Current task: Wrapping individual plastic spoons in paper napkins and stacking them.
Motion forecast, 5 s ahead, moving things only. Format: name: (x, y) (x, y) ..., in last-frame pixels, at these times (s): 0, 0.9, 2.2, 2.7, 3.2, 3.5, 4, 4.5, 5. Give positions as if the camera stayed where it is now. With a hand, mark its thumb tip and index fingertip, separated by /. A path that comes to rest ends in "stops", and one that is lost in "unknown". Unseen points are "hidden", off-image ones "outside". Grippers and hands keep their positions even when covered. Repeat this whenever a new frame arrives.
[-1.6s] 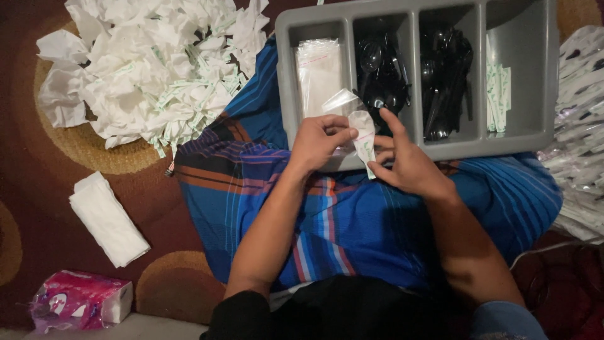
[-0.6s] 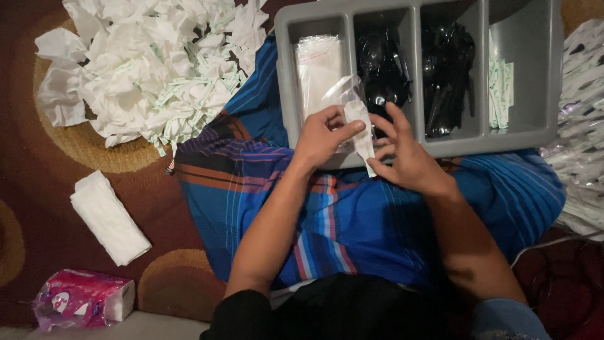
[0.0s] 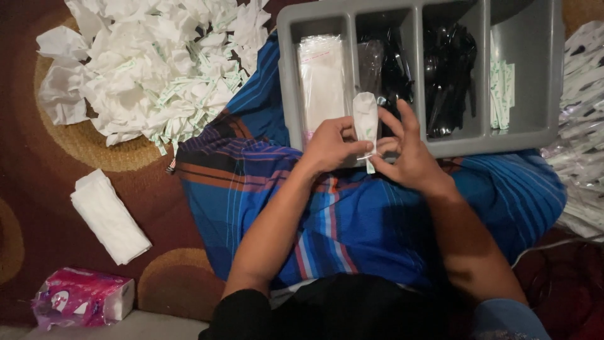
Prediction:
napkin-wrapped utensil: (365, 123) (347, 101) (349, 92) (360, 93) (417, 83) (505, 26) outside outside hidden
clear plastic sleeve: (368, 99) (341, 89) (350, 97) (362, 108) (409, 95) (492, 40) outside outside hidden
left hand: (373, 149)/(367, 136) (359, 127)/(351, 119) (373, 133)/(362, 133) (373, 140)/(361, 140) (385, 141)/(378, 131) (466, 86)/(454, 78) outside outside (365, 75)/(361, 68)
right hand: (372, 158)/(404, 99) (371, 141)/(369, 142) (367, 139)/(370, 142) (392, 140)/(395, 113) (414, 116)/(415, 95) (535, 88)/(563, 76) (395, 131)/(391, 115) (381, 135)/(374, 123) (402, 153)/(398, 131)

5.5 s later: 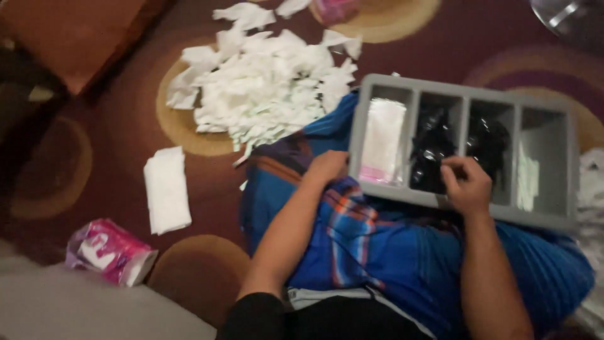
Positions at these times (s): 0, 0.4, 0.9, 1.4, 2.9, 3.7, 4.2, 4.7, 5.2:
white paper napkin: hidden hidden hidden (276, 77) (432, 184) (440, 192) (437, 188) (427, 185) (431, 190)
left hand: (345, 166)/(345, 165) (348, 167)/(348, 166) (295, 90)/(281, 88) (278, 87)/(278, 88) (407, 157)/(419, 149) (409, 170)/(425, 149) (426, 153)/(427, 157) (418, 143)/(419, 150) (454, 163)/(455, 167)
right hand: (442, 168)/(444, 164) (407, 184)/(404, 179) (419, 189)/(418, 185) (415, 183)/(414, 180) (457, 184)/(456, 180) (465, 183)/(462, 177) (464, 182)/(458, 180) (449, 194)/(453, 183) (420, 236)/(435, 210)

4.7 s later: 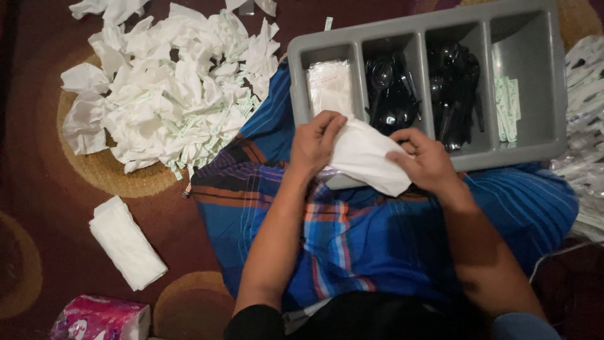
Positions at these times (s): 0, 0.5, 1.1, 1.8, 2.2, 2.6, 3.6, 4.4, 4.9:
white paper napkin: (367, 156) (370, 166) (439, 119) (439, 110) (421, 106) (402, 117) (373, 118) (385, 127) (387, 125)
black plastic spork: hidden hidden hidden (355, 90) (382, 115) (363, 121) (294, 114) (320, 104) (388, 135)
left hand: (342, 118)/(346, 123) (380, 135)/(384, 136) (368, 78)/(361, 74) (356, 118)/(350, 115) (413, 152)/(386, 140) (389, 141)/(371, 142) (335, 138)/(318, 132) (336, 140)/(322, 137) (394, 173)/(382, 152)
right hand: (392, 154)/(392, 141) (376, 212)/(382, 180) (432, 143)/(442, 119) (446, 125)/(466, 87) (428, 128)/(451, 82) (411, 135)/(428, 92) (425, 116)/(415, 79) (434, 134)/(436, 94) (436, 132)/(444, 93)

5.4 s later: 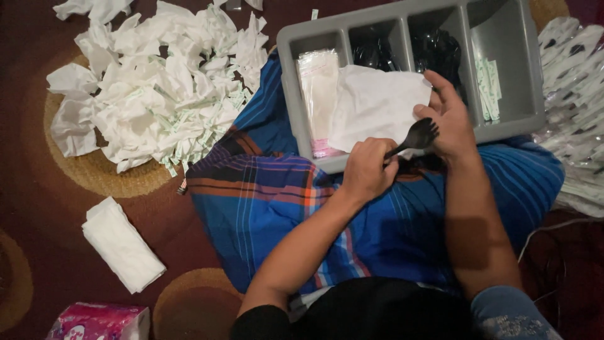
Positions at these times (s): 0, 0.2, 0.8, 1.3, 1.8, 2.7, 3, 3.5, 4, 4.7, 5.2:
white paper napkin: (379, 109) (381, 108) (384, 110) (396, 135) (390, 132) (385, 144) (385, 145) (390, 141) (385, 140) stops
black plastic spork: (408, 143) (406, 144) (420, 162) (403, 176) (358, 142) (333, 118) (338, 118) (341, 106) (331, 103) (331, 102) (320, 102)
left hand: (399, 157)/(397, 149) (397, 161)/(395, 150) (398, 151)/(397, 157) (393, 170)/(392, 176) (376, 161)/(368, 153) (341, 149)/(333, 151) (344, 150)/(336, 151) (363, 139)/(340, 127) (352, 138)/(335, 136) (355, 136)/(335, 136) (347, 137)/(329, 136)
right hand: (418, 108)/(431, 73) (422, 108)/(431, 78) (422, 115)/(423, 103) (425, 150)/(416, 116) (416, 151)/(407, 136) (417, 134)/(423, 128) (418, 131)/(425, 125) (416, 136)/(430, 117) (379, 159)/(386, 121) (376, 165)/(386, 124) (391, 150)/(408, 117)

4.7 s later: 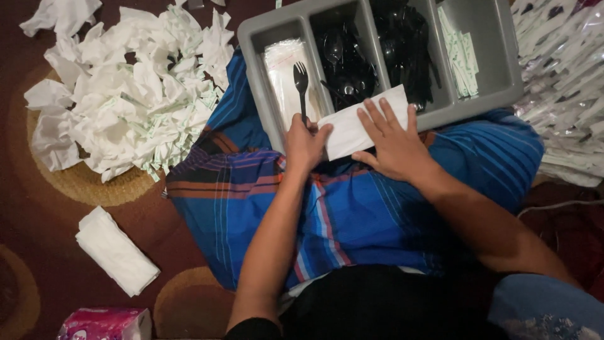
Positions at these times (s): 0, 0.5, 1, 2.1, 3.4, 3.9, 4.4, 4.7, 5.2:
white paper napkin: (362, 124) (359, 124) (342, 118) (401, 99) (395, 110) (392, 117) (377, 127) (376, 127) (387, 125)
black plastic spork: (302, 93) (291, 95) (275, 96) (382, 119) (387, 127) (388, 127) (379, 138) (379, 138) (383, 135)
left hand: (330, 127)/(310, 128) (323, 128)/(304, 129) (322, 113)/(298, 121) (366, 146)/(362, 153) (381, 154)/(364, 122) (374, 153)/(366, 147) (374, 153)/(365, 150) stops
right hand: (353, 155)/(361, 111) (368, 138)/(385, 102) (368, 148)/(345, 159) (446, 94)/(406, 78) (390, 124)/(388, 103) (390, 118)/(385, 96) (383, 129)/(381, 117) (388, 125)/(388, 109) (398, 105)/(399, 106)

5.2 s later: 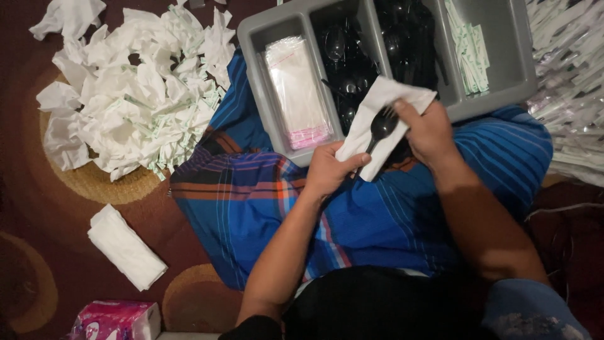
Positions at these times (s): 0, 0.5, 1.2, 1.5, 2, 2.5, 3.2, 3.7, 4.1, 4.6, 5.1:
white paper napkin: (381, 125) (386, 124) (364, 130) (361, 129) (358, 124) (350, 136) (351, 141) (349, 147) (360, 159) stops
black plastic spork: (377, 135) (380, 136) (365, 141) (362, 141) (360, 139) (356, 148) (349, 151) (351, 155) (361, 166) (361, 167) (365, 171)
left hand: (369, 157)/(359, 155) (370, 160)/(363, 155) (364, 152)/(355, 154) (361, 151)/(353, 151) (363, 149)/(353, 147) (331, 133)/(322, 121) (339, 140)/(342, 131) (341, 138)/(336, 130) (353, 149)/(346, 139) (352, 149)/(347, 139) (356, 152)/(352, 143)
right hand: (393, 104)/(395, 104) (409, 86)/(397, 96) (372, 146)/(363, 125) (379, 145)/(370, 125) (366, 139)/(349, 127) (362, 141)/(344, 139) (353, 152)/(341, 150) (351, 166)/(356, 171) (364, 138)/(360, 141) (367, 146)/(363, 132) (361, 151)/(364, 130)

